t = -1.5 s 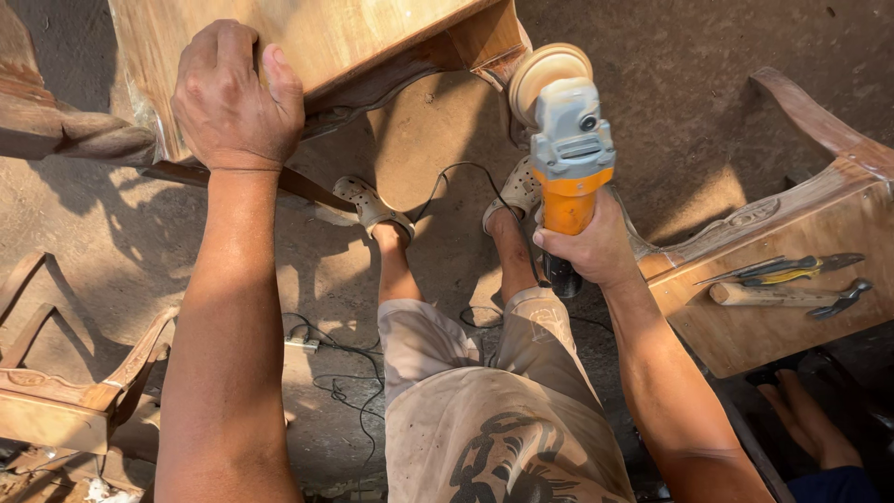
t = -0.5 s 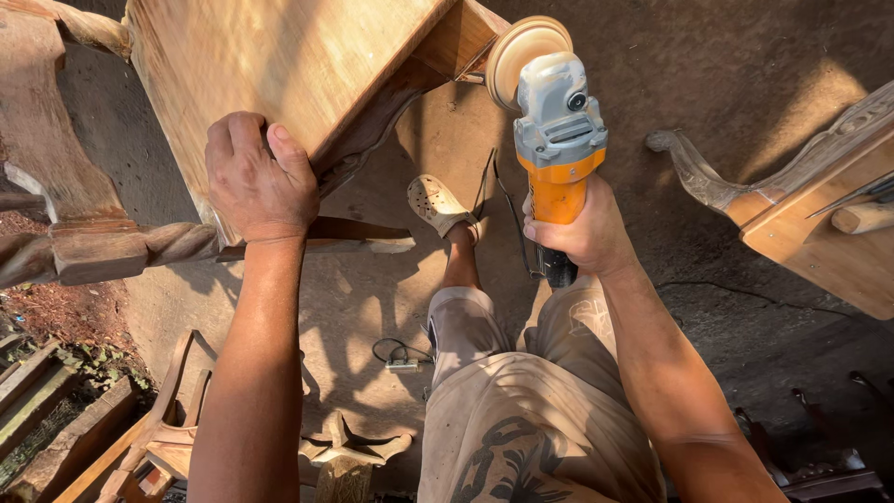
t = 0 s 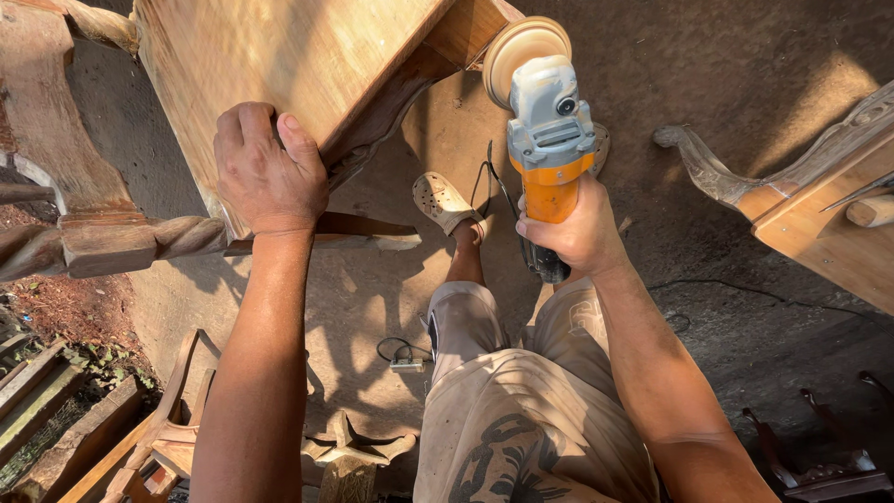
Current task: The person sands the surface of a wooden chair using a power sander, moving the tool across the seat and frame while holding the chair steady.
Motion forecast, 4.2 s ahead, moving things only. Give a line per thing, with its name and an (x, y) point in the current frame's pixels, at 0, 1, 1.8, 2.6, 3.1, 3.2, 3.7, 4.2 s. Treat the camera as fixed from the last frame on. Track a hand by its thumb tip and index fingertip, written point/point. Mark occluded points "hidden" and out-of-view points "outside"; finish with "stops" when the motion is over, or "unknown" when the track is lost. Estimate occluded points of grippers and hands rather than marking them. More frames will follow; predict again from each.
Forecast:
orange and grey power sander: (549, 147) (617, 249) (764, 267) outside outside outside outside outside
carved wooden chair with twisted back posts: (286, 73) (242, 103) (242, 103) (242, 103) (215, 83) (221, 45) (258, 57) (385, 213)
left hand: (288, 117)/(273, 119) (544, 316)/(541, 271) (709, 439)/(757, 398) (253, 442)/(197, 393) unknown
right hand: (523, 227)/(530, 195) (593, 309)/(587, 283) (728, 320)/(713, 291) outside outside outside/(876, 464) outside outside

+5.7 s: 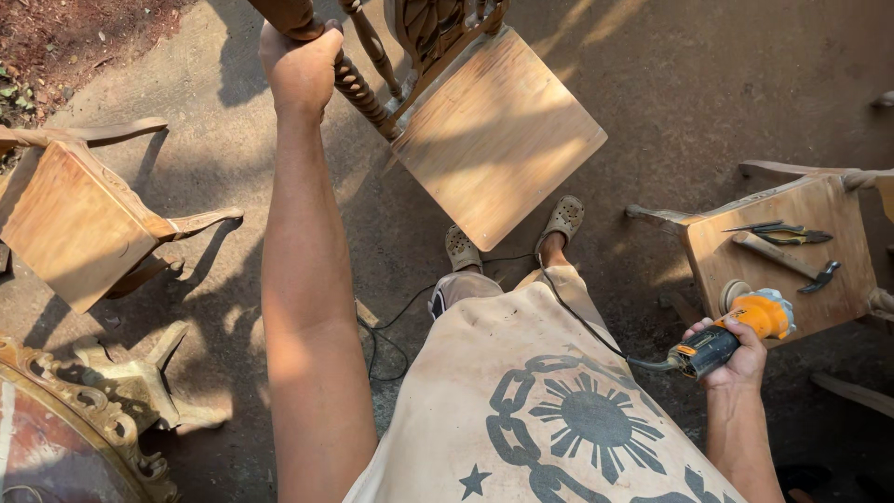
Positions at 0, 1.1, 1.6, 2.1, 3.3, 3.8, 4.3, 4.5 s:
orange and grey power sander: (738, 327) (807, 228) (832, 255) (710, 211) (469, 224) (535, 158) (466, 195) (460, 187)
carved wooden chair with twisted back posts: (489, 133) hidden hidden hidden (479, 163) (479, 163) (481, 146) (477, 149)
right hand: (730, 321)/(717, 316) (796, 232)/(779, 231) (816, 251)/(800, 248) (692, 232)/(682, 228) (491, 242)/(486, 224) (538, 186)/(540, 176) (477, 209)/(482, 197) (467, 206)/(475, 194)

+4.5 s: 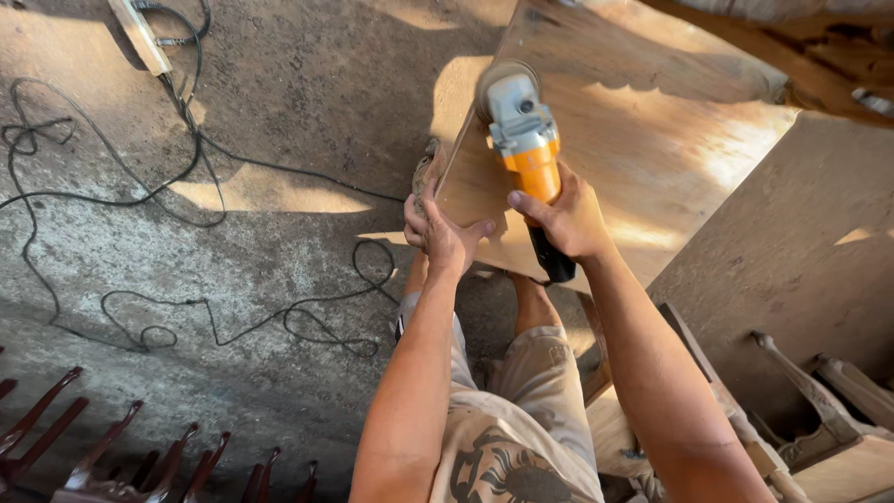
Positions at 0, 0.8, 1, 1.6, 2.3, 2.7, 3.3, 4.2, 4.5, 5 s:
orange and grey power sander: (528, 156) (599, 125) (555, 119) (543, 91) (590, 123) (592, 119) (569, 114) (631, 138) (595, 121) (687, 162)
left hand: (492, 231)/(430, 181) (495, 227)/(430, 180) (495, 230)/(432, 182) (493, 225)/(430, 179) (495, 229)/(430, 181) (494, 229)/(428, 181) (494, 229)/(430, 180) (531, 187)/(451, 121) stops
right hand: (513, 199)/(531, 183) (570, 158)/(580, 159) (542, 156)/(553, 152) (526, 131)/(540, 130) (579, 163)/(587, 154) (578, 161)/(585, 152) (551, 148)/(560, 143) (607, 171)/(611, 165) (577, 159)/(585, 150) (658, 184)/(655, 183)

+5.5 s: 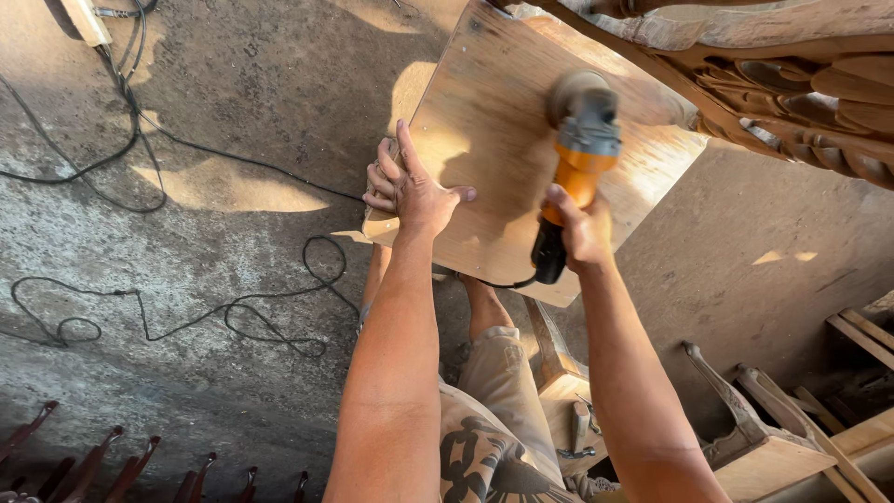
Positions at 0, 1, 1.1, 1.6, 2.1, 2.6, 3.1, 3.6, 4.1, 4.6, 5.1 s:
orange and grey power sander: (581, 161) (560, 171) (583, 180) (556, 201) (501, 170) (613, 240) (451, 200) (636, 261) (594, 228) (593, 257) (546, 288)
carved wooden chair with twisted back posts: (531, 140) (539, 144) (540, 143) (538, 149) (544, 164) (544, 164) (544, 164) (550, 167) (564, 159) (567, 159) (553, 158)
left hand: (473, 195)/(398, 120) (474, 195)/(401, 119) (474, 196)/(402, 119) (443, 202)/(394, 129) (316, 329)/(311, 331) (345, 341)/(319, 302) (354, 222)/(360, 190) (503, 211)/(509, 115) (492, 214)/(498, 104) (490, 209)/(498, 100) (486, 191)/(482, 98)
right hand: (552, 188)/(555, 188) (531, 199)/(540, 193) (555, 209)/(562, 205) (539, 219)/(535, 219) (476, 190)/(482, 189) (591, 243)/(578, 244) (435, 231)/(454, 222) (617, 266)/(609, 265) (578, 252)/(575, 242) (583, 271)/(575, 262) (534, 305)/(534, 294)

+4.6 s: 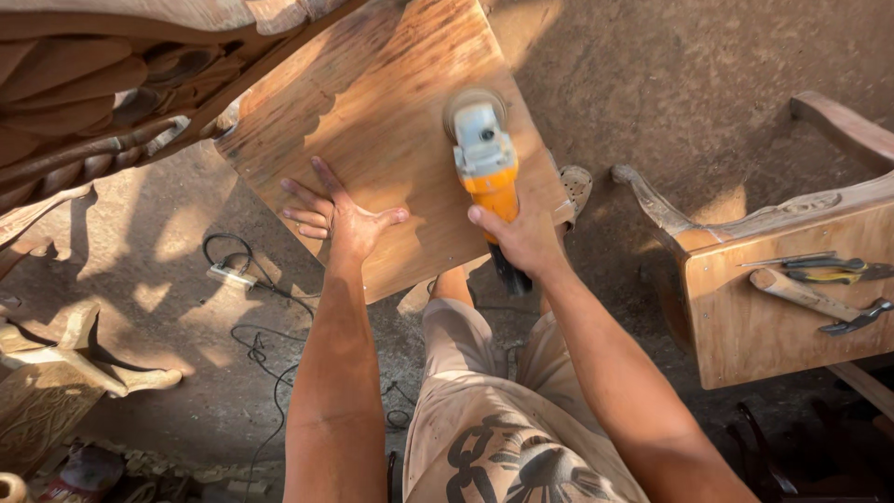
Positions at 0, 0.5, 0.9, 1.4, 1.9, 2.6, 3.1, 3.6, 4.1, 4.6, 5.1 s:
orange and grey power sander: (489, 179) (497, 235) (524, 220) (435, 229) (543, 207) (533, 231) (516, 199) (530, 247) (534, 273) (522, 303) (516, 295)
carved wooden chair with twisted back posts: (394, 129) (396, 133) (401, 154) (403, 150) (396, 149) (397, 138) (403, 144) (406, 146) (399, 154) (397, 166) (412, 193)
left hand: (409, 214)/(308, 161) (397, 203)/(313, 163) (347, 190)/(310, 138) (354, 186)/(298, 125) (363, 209)/(293, 127) (360, 209)/(286, 129) (360, 208)/(284, 130) (360, 209)/(288, 128) (358, 209)/(282, 128) (358, 215)/(285, 136) (363, 193)/(303, 130)
right hand: (474, 211)/(488, 194) (486, 266)/(501, 244) (495, 243)/(506, 237) (423, 269)/(449, 240) (518, 241)/(528, 229) (503, 242)/(508, 240) (492, 229)/(500, 218) (506, 275)/(517, 261) (524, 291)/(529, 279) (511, 316)/(518, 301) (494, 316)/(503, 301)

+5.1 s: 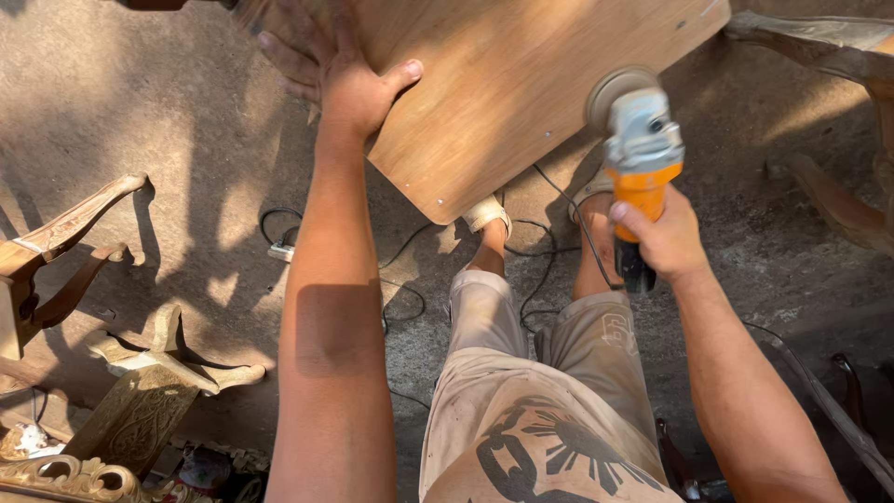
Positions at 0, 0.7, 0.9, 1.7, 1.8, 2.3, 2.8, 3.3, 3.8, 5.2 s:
orange and grey power sander: (641, 170) (533, 211) (599, 174) (525, 201) (534, 196) (761, 63) (464, 238) (583, 166) (733, 84) (676, 124)
carved wooden chair with twisted back posts: (482, 49) (470, 71) (470, 60) (467, 58) (466, 56) (478, 50) (498, 71) (494, 55) (471, 56) (450, 31)
left hand: (417, 72)/outside (414, 126)/(335, 53) (425, 140)/(331, 52) (421, 144)/(327, 56) (420, 147)/(327, 60) (419, 140)/(328, 56) (384, 106)/(362, 79) (404, 135)/(342, 56) (406, 132)/(336, 53) (398, 138)/(323, 57)
right hand: (614, 203)/(620, 188) (518, 253)/(539, 228) (580, 213)/(594, 188) (534, 235)/(553, 201) (538, 238)/(556, 207) (713, 116)/(714, 111) (476, 272)/(496, 240) (574, 208)/(586, 179) (702, 131)/(707, 122) (670, 172)/(674, 150)

